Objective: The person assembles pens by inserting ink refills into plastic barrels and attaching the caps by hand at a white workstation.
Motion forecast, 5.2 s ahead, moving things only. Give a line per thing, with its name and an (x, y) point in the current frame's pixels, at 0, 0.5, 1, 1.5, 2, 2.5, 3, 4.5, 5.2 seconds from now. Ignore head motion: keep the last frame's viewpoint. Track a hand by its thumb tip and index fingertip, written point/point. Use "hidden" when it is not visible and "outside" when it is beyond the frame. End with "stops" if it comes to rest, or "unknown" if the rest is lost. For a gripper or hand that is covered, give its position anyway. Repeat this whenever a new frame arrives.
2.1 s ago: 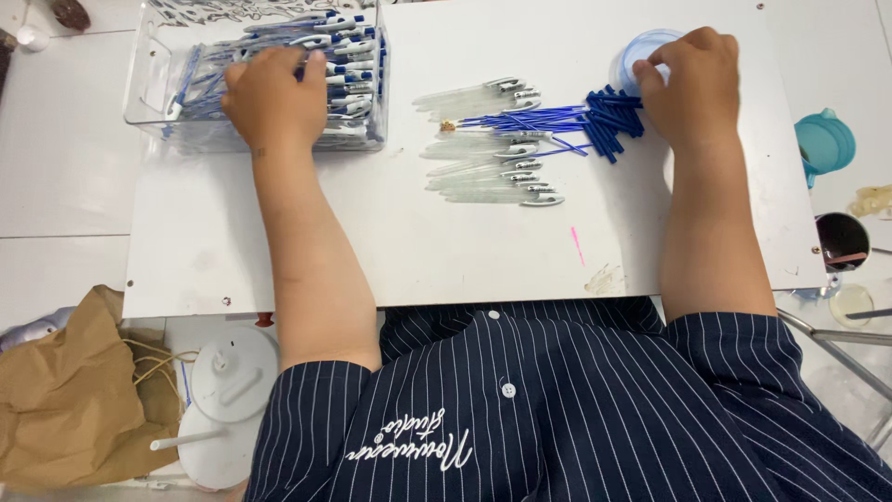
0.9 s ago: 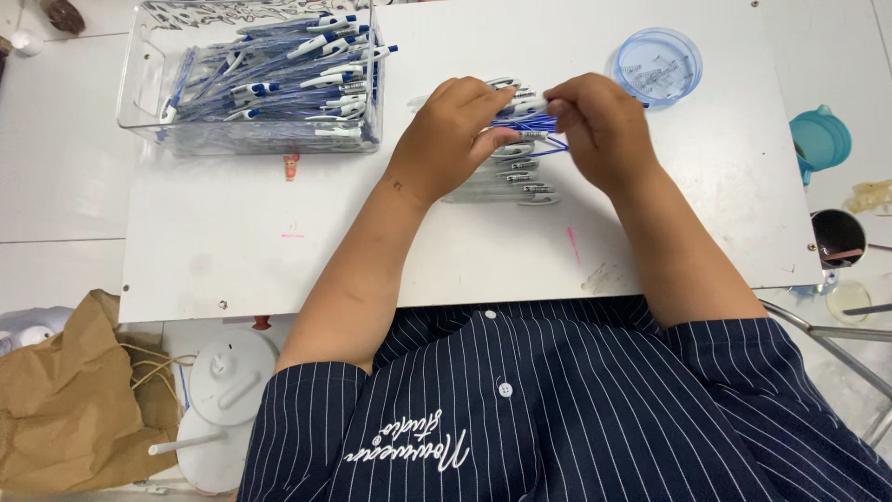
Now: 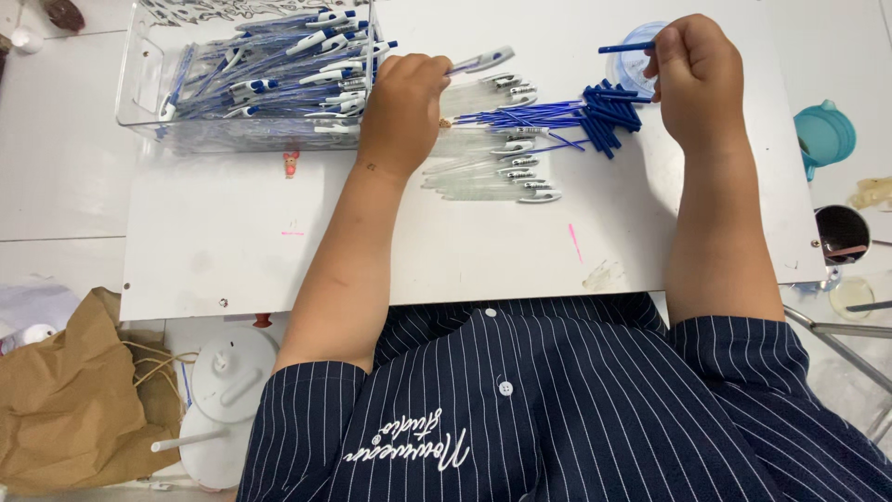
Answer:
clear pen barrel with white clip: (453, 68) (475, 91) (502, 90) (475, 59) (483, 72) (518, 96) (481, 139) stops
clear pen barrel with white clip: hidden hidden hidden hidden hidden hidden hidden (499, 100) (461, 82)
dark blue pen plunger: (630, 47) (588, 95) hidden hidden hidden hidden hidden hidden hidden
dark blue pen plunger: hidden hidden hidden hidden hidden hidden hidden (564, 90) (662, 35)
thin blue ink refill: (457, 67) (486, 93) (519, 95) (559, 85) (526, 107) hidden hidden hidden hidden
left hand: (436, 81)/(448, 80) (464, 94)/(474, 88) (473, 75)/(502, 79) (459, 73)/(465, 57) (472, 85)/(479, 73) (504, 113)/(514, 104) (476, 98)/(475, 81) (499, 115)/(499, 103) (463, 88)/(459, 92)
right hand: (669, 36)/(656, 56) (607, 84)/(603, 82) (557, 87)/(555, 115) (576, 91)/(570, 99) (557, 102)/(549, 93) (544, 93)/(551, 93) (645, 51)/(647, 44) (571, 91)/(561, 89) (702, 33)/(691, 30)

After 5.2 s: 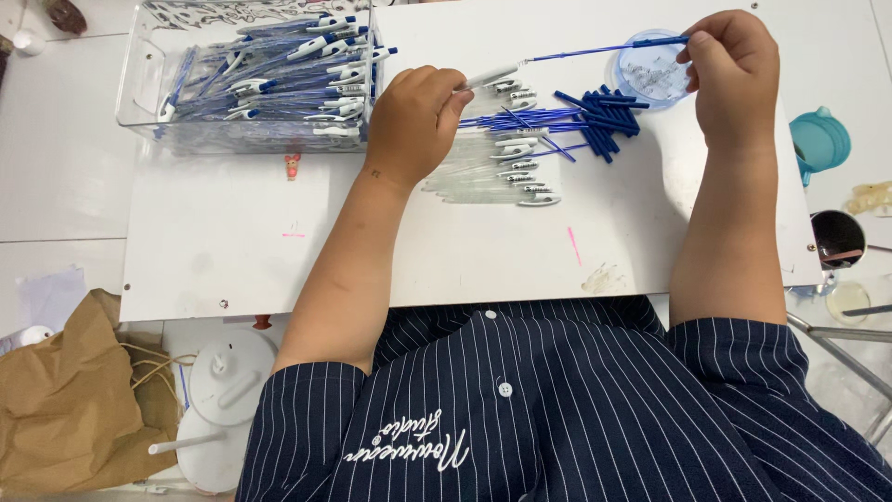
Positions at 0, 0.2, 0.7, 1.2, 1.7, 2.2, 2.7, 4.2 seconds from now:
clear pen barrel with white clip: (463, 86) (465, 83) (473, 93) (456, 108) (492, 115) (499, 122) (500, 127) (465, 207)
dark blue pen plunger: (661, 42) (663, 45) (589, 72) (607, 97) hidden hidden hidden hidden
thin blue ink refill: (583, 52) (585, 62) (531, 91) (538, 113) hidden hidden hidden hidden
left hand: (464, 93)/(461, 96) (465, 91)/(459, 97) (485, 103)/(475, 115) (464, 116)/(458, 123) (480, 94)/(513, 113) (481, 88)/(508, 111) (496, 133)/(518, 123) (325, 72)/(328, 75)
right hand: (700, 40)/(688, 38) (706, 43)/(691, 42) (625, 64)/(613, 67) (637, 94)/(621, 82) (537, 96)/(523, 127) (534, 104)/(542, 142) (587, 77)/(572, 102) (663, 53)/(666, 47)

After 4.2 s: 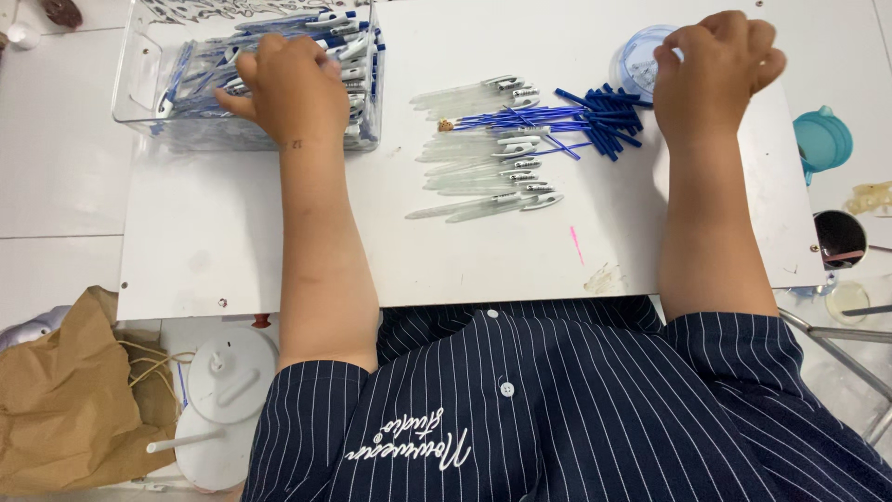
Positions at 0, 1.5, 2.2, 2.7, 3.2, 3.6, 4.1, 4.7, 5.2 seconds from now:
clear pen barrel with white clip: (318, 59) (475, 95) (465, 93) (464, 93) (477, 103) (501, 116) (499, 106) (496, 125) (474, 170)
dark blue pen plunger: hidden (646, 56) (619, 97) hidden hidden hidden hidden hidden hidden
thin blue ink refill: hidden (569, 71) (548, 80) (567, 81) (537, 110) hidden hidden hidden hidden
left hand: (324, 68)/(327, 72) (476, 101)/(474, 108) (468, 104)/(464, 111) (468, 103)/(468, 112) (491, 113)/(490, 105) (492, 95)/(522, 109) (491, 91)/(504, 100) (494, 129)/(499, 120) (482, 148)/(479, 118)
right hand: (665, 51)/(668, 45) (690, 55)/(675, 63) (661, 104)/(644, 105) (623, 79)/(616, 87) (575, 93)/(568, 81) (547, 91)/(541, 132) (581, 77)/(559, 112) (583, 86)/(573, 96) (659, 54)/(650, 47)

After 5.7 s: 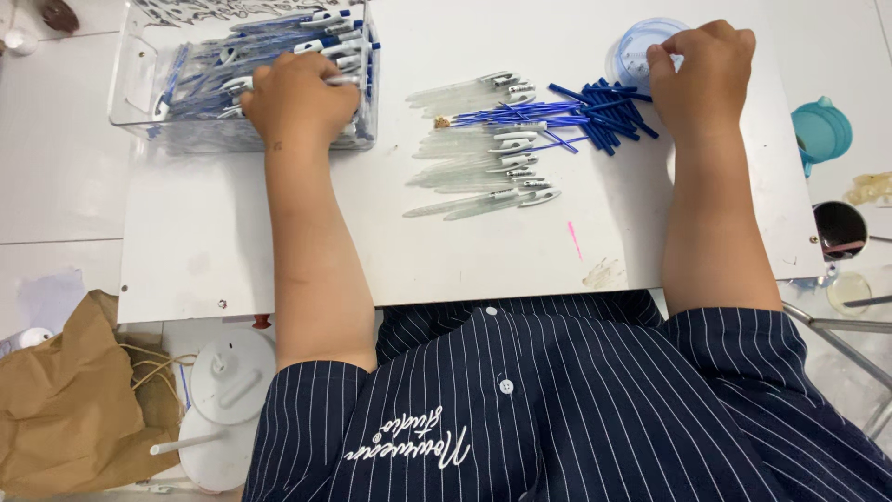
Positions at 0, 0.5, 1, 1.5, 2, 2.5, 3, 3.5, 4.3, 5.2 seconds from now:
clear pen barrel with white clip: (314, 84) (319, 30) (487, 106) (481, 102) (449, 89) (448, 96) (449, 89) (479, 108) (468, 135) (462, 155)
dark blue pen plunger: hidden hidden (544, 102) (562, 91) (621, 74) (611, 90) hidden hidden hidden hidden
thin blue ink refill: hidden hidden hidden hidden (525, 74) (526, 88) (556, 78) (525, 108) hidden hidden
left hand: (336, 93)/(339, 77) (336, 23)/(334, 9) (505, 119)/(514, 84) (494, 112)/(496, 101) (454, 98)/(455, 84) (459, 104)/(462, 95) (455, 97)/(456, 88) (480, 103)/(499, 106) (485, 148)/(484, 133) (337, 93)/(336, 83)
right hand: (656, 45)/(660, 51) (664, 22)/(659, 25) (559, 101)/(555, 108) (590, 84)/(583, 118) (662, 79)/(644, 85) (652, 96)/(634, 102) (616, 77)/(606, 85) (559, 81)/(542, 100) (646, 43)/(639, 40) (649, 60)/(661, 45)

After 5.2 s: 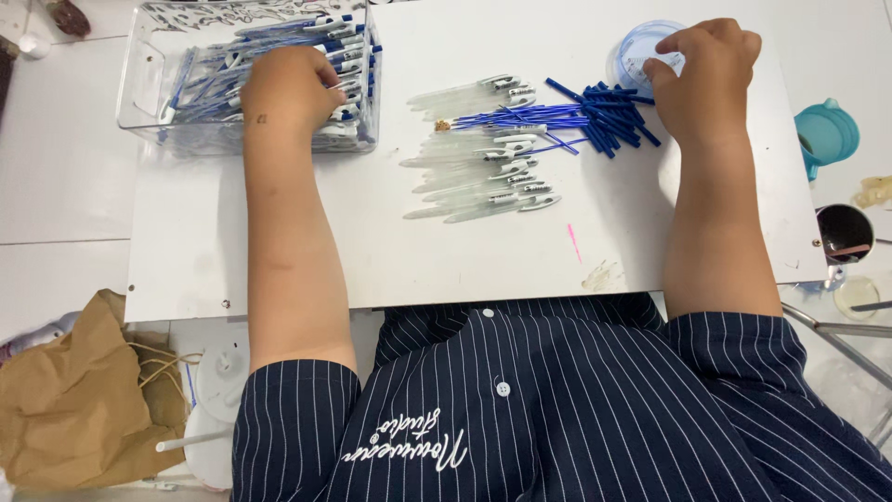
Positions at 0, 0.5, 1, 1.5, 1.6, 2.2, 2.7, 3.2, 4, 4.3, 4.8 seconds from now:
clear pen barrel with white clip: (307, 95) (457, 99) (483, 114) (458, 95) (457, 97) (484, 107) (451, 85) (463, 103) (481, 125) (475, 144) (462, 146)
thin blue ink refill: hidden hidden hidden (466, 94) (466, 96) (511, 93) (547, 92) (522, 102) hidden hidden hidden
left hand: (339, 97)/(337, 88) (481, 107)/(480, 91) (500, 120)/(499, 109) (463, 100)/(461, 92) (465, 102)/(461, 95) (465, 106)/(501, 122) (444, 89)/(452, 87) (494, 116)/(487, 94) (511, 141)/(508, 121) (491, 158)/(493, 139) (333, 46)/(330, 27)
right hand: (648, 62)/(659, 47) (565, 88)/(555, 80) (545, 104)/(547, 119) (628, 62)/(623, 68) (630, 73)/(623, 79) (540, 106)/(521, 116) (592, 95)/(582, 101) (550, 97)/(541, 95) (527, 114)/(526, 112) (642, 48)/(641, 42) (652, 59)/(664, 40)

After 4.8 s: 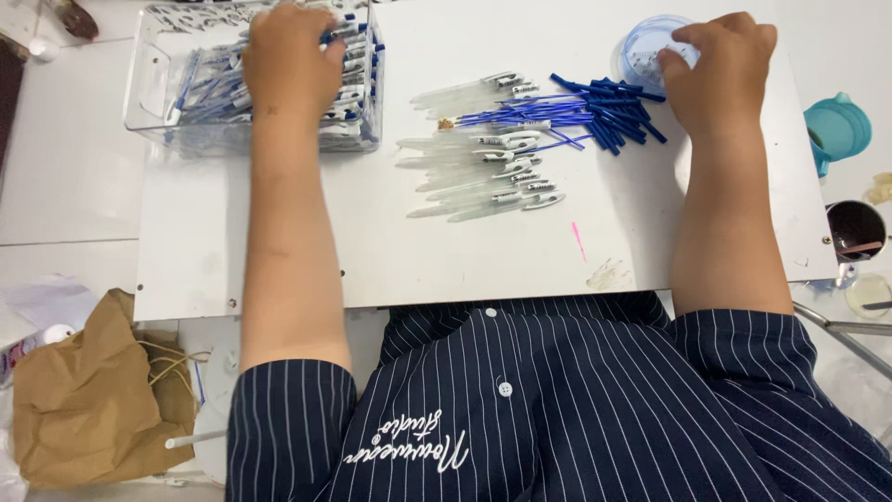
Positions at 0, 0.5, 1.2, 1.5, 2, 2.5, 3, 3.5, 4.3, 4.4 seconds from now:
clear pen barrel with white clip: (304, 36) (290, 32) (501, 108) (512, 105) (523, 106) (476, 89) (485, 95) (470, 86) (507, 103) (508, 106)
dark blue pen plunger: hidden hidden (558, 86) (571, 81) (631, 58) (685, 38) hidden hidden hidden hidden
thin blue ink refill: hidden hidden hidden hidden hidden (516, 74) (524, 82) (607, 47) hidden hidden
left hand: (339, 42)/(335, 22) (298, 44)/(297, 35) (492, 114)/(509, 97) (506, 113)/(520, 93) (511, 115)/(525, 104) (470, 99)/(483, 88) (481, 105)/(494, 91) (465, 93)/(478, 81) (486, 93)/(524, 97) (499, 88)/(526, 99)
right hand: (663, 51)/(676, 31) (669, 44)/(672, 36) (573, 85)/(566, 87) (585, 75)/(582, 77) (593, 68)/(588, 85) (734, 8)/(723, 37) (638, 60)/(629, 62) (673, 42)/(659, 41) (560, 76)/(535, 105) (560, 76)/(534, 110)

